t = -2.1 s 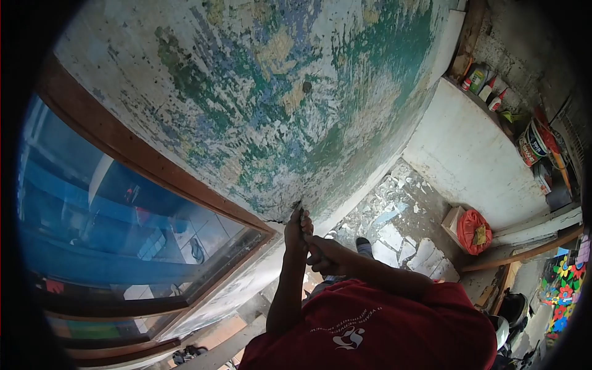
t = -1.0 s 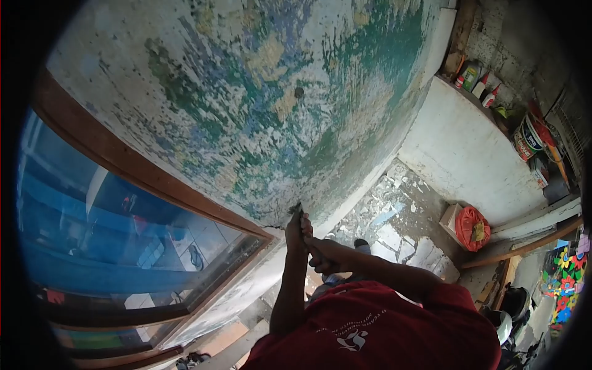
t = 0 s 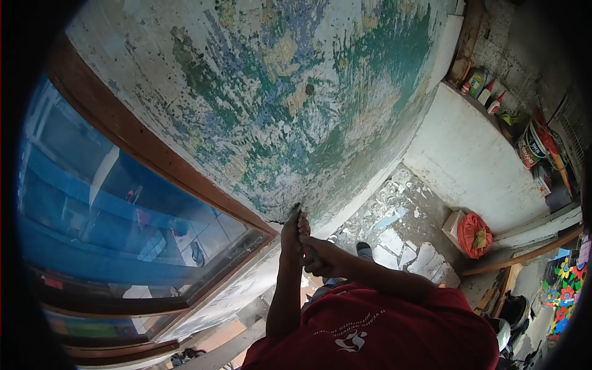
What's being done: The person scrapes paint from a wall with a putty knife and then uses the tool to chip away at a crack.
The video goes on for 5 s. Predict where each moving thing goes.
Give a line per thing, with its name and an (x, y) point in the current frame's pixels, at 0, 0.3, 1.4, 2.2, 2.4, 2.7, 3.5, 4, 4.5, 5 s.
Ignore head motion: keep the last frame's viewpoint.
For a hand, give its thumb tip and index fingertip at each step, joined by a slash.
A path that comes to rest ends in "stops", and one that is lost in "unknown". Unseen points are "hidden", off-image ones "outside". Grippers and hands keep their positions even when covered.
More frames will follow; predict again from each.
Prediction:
metal putty knife: (299, 223) (299, 222) (305, 218) (303, 218) (304, 218) (304, 221) (297, 198) (300, 188) (300, 187) (297, 180)
left hand: (296, 209)/(302, 215) (298, 209)/(304, 215) (303, 204)/(309, 211) (300, 206)/(306, 212) (302, 207)/(308, 213) (299, 207)/(306, 212) (277, 187)/(303, 182) (280, 176)/(305, 177) (282, 176)/(308, 178) (280, 168)/(307, 174)
right hand: (303, 234)/(306, 247) (305, 232)/(306, 247) (312, 230)/(310, 245) (313, 230)/(314, 244) (312, 231)/(309, 245) (314, 233)/(313, 248) (315, 212)/(313, 226) (314, 208)/(312, 214) (315, 208)/(310, 213) (312, 205)/(307, 214)

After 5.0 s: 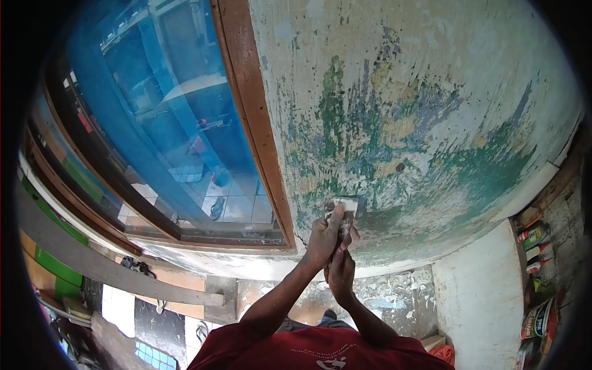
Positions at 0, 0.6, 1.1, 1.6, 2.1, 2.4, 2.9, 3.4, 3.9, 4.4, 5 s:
metal putty knife: (343, 225) (339, 225) (338, 229) (335, 234) (334, 219) (333, 225) (331, 232) (330, 225) (332, 225) (330, 234) (336, 234)
left hand: (339, 208)/(354, 227) (333, 209)/(350, 227) (332, 212)/(349, 228) (330, 213)/(346, 231) (328, 203)/(344, 222) (325, 210)/(342, 228) (324, 214)/(341, 231) (322, 208)/(340, 225) (326, 207)/(343, 226) (325, 215)/(341, 231) (333, 216)/(346, 233)
right hand: (339, 250)/(330, 254) (335, 250)/(327, 251) (335, 253)/(327, 255) (333, 255)/(324, 257) (328, 249)/(324, 249) (330, 254)/(323, 254) (325, 258)/(321, 257) (326, 252)/(321, 255) (327, 251)/(321, 254) (327, 255)/(321, 255) (332, 256)/(324, 261)

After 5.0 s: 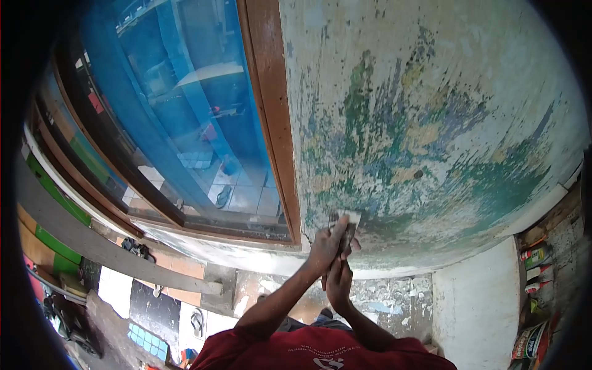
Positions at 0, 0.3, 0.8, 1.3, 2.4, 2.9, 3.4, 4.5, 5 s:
metal putty knife: (344, 236) (346, 237) (356, 235) (378, 215) (389, 220) (390, 215) (388, 217) (383, 226) (389, 216)
left hand: (344, 218)/(356, 236) (343, 218)/(355, 240) (350, 218)/(369, 236) (380, 201)/(390, 216) (393, 200)/(404, 217) (392, 198)/(405, 217) (389, 200)/(401, 220) (386, 207)/(398, 224) (394, 201)/(402, 218)
right hand: (338, 258)/(329, 262) (336, 261)/(330, 262) (354, 256)/(343, 269) (372, 241)/(355, 257) (383, 243)/(367, 256) (379, 244)/(364, 255) (377, 244)/(364, 256) (374, 249)/(359, 262) (376, 244)/(363, 256)

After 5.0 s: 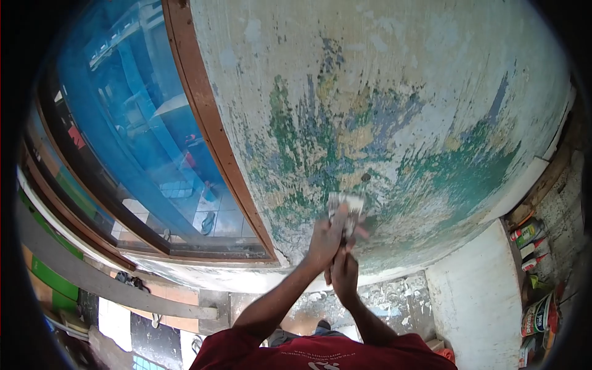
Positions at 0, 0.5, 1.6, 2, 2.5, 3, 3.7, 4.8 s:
metal putty knife: (347, 221) (349, 219) (337, 227) (338, 216) (337, 226) (338, 230) (331, 218) (330, 231)
left hand: (345, 206)/(360, 221) (349, 202)/(363, 219) (332, 209)/(351, 224) (332, 202)/(352, 219) (332, 208)/(352, 224) (334, 211)/(353, 227) (321, 200)/(344, 217) (323, 212)/(344, 227)
right hand: (340, 250)/(330, 263) (343, 249)/(330, 262) (331, 251)/(326, 261) (334, 249)/(327, 260) (333, 251)/(325, 263) (334, 255)/(327, 263) (327, 248)/(323, 263) (323, 259)/(322, 265)

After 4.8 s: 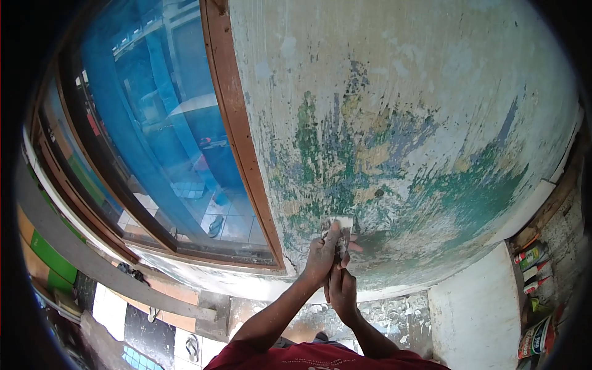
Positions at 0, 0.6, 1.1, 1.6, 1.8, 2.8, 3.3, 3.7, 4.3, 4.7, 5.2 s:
metal putty knife: (340, 242) (342, 218) (323, 283) (319, 274) (314, 282) (284, 298) (288, 288) (288, 283) stops
left hand: (336, 223)/(354, 239) (334, 198)/(357, 217) (319, 266)/(334, 277) (311, 257)/(330, 266) (306, 266)/(321, 271) (288, 289)/(292, 293) (292, 279)/(294, 283) stops
right hand: (332, 269)/(329, 275) (336, 247)/(328, 262) (323, 298)/(318, 313) (319, 293)/(321, 309) (319, 299)/(321, 315) (278, 305)/(276, 306) (278, 297)/(278, 297) (278, 292)/(278, 292) (282, 294)/(280, 294) (287, 295)/(286, 291) (285, 297)/(284, 296)

